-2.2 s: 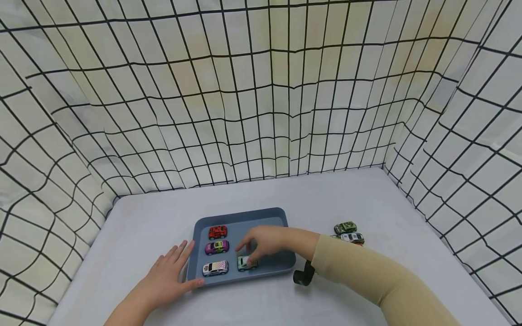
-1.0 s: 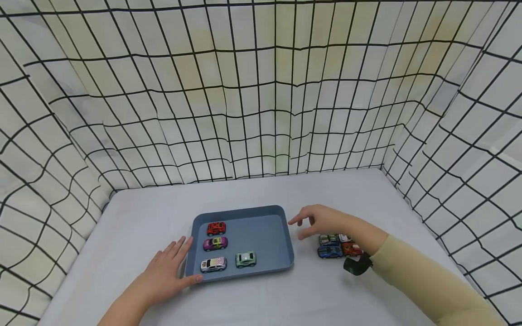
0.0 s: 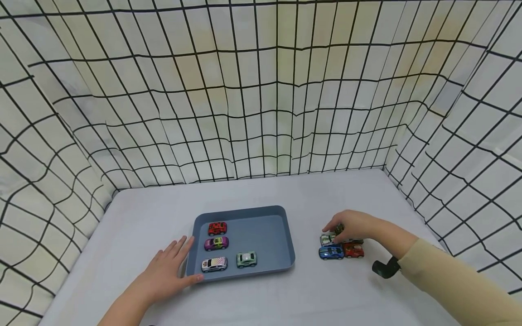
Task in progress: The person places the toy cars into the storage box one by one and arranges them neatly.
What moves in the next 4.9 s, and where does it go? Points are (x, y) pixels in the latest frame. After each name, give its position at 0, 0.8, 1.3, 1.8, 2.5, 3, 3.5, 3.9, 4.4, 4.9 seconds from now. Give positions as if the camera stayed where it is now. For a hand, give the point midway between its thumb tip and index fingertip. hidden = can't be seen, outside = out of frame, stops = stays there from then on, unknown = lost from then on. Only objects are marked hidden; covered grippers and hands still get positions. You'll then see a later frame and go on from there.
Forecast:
white, green and blue striped toy car: (329, 239) (328, 238) (326, 234) (318, 225) (286, 223) (260, 229) (244, 235) (243, 240) stops
right hand: (317, 237) (315, 238) (313, 233) (304, 225) (273, 223) (247, 228) (231, 235) (229, 239) stops

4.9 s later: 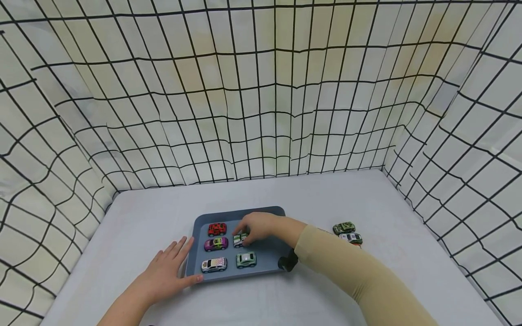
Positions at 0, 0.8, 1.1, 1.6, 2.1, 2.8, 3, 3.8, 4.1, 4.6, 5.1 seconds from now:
blue toy car: (329, 253) (329, 253) (329, 253) (329, 253) (329, 253) (329, 252) (329, 251) (321, 239) (310, 230) (282, 221) (254, 220)
right hand: (228, 240) (228, 234) (235, 230) (259, 229) (298, 238) (316, 252) (316, 253) (308, 239) (297, 231) (270, 222) (243, 220)

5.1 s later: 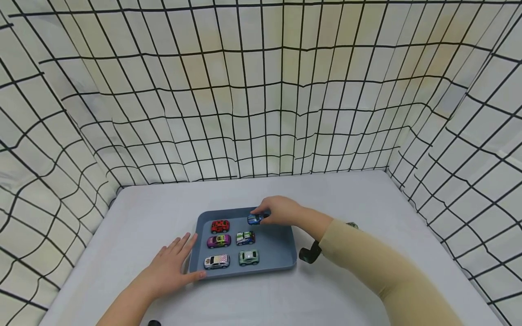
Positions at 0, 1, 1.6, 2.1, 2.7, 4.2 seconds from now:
blue toy car: (258, 218) (245, 224) stops
right hand: (246, 218) (234, 224) (232, 223) (233, 221) (259, 214) (334, 227)

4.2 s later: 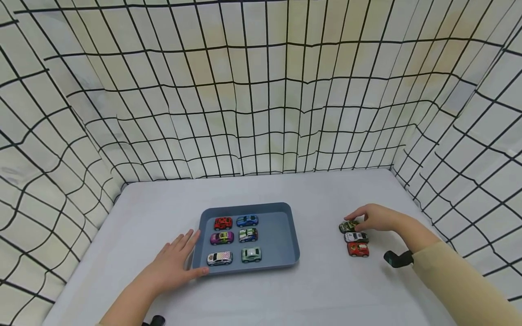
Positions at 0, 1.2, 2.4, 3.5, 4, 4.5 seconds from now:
green camouflage toy car: (350, 226) (348, 221) (293, 224) (277, 249) stops
right hand: (338, 225) (335, 220) (282, 224) (265, 249) (265, 249) (269, 239)

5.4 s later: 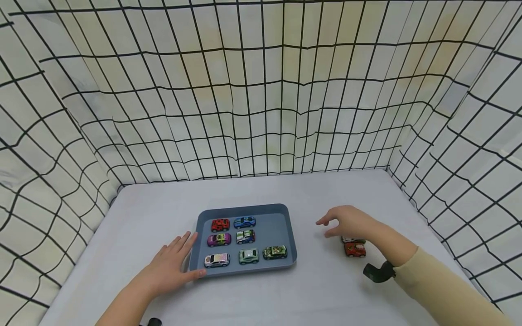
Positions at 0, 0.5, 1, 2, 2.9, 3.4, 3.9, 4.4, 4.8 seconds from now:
white and black toy police car: (351, 239) (351, 239) (351, 236) (348, 233) (327, 222) (296, 221) (274, 226) (272, 234) (272, 233)
right hand: (311, 230) (341, 233) (340, 236) (335, 233) (313, 222) (283, 221) (261, 226) (259, 232) (259, 233)

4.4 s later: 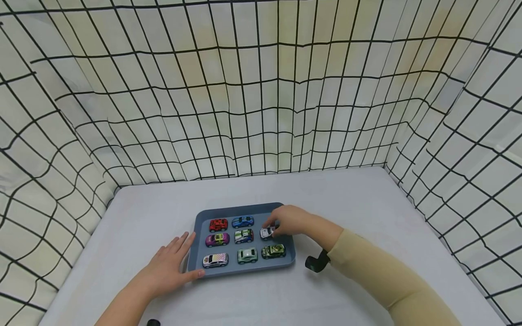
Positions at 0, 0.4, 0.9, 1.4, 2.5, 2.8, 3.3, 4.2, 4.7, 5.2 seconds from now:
orange-red toy car: (352, 246) (352, 246) (352, 246) (352, 246) (352, 246) (352, 246) (353, 245) (345, 242) (318, 230) (287, 217)
right hand: (257, 232) (257, 232) (257, 228) (264, 226) (327, 231) (334, 240) (339, 246) (331, 242) (305, 231) (274, 219)

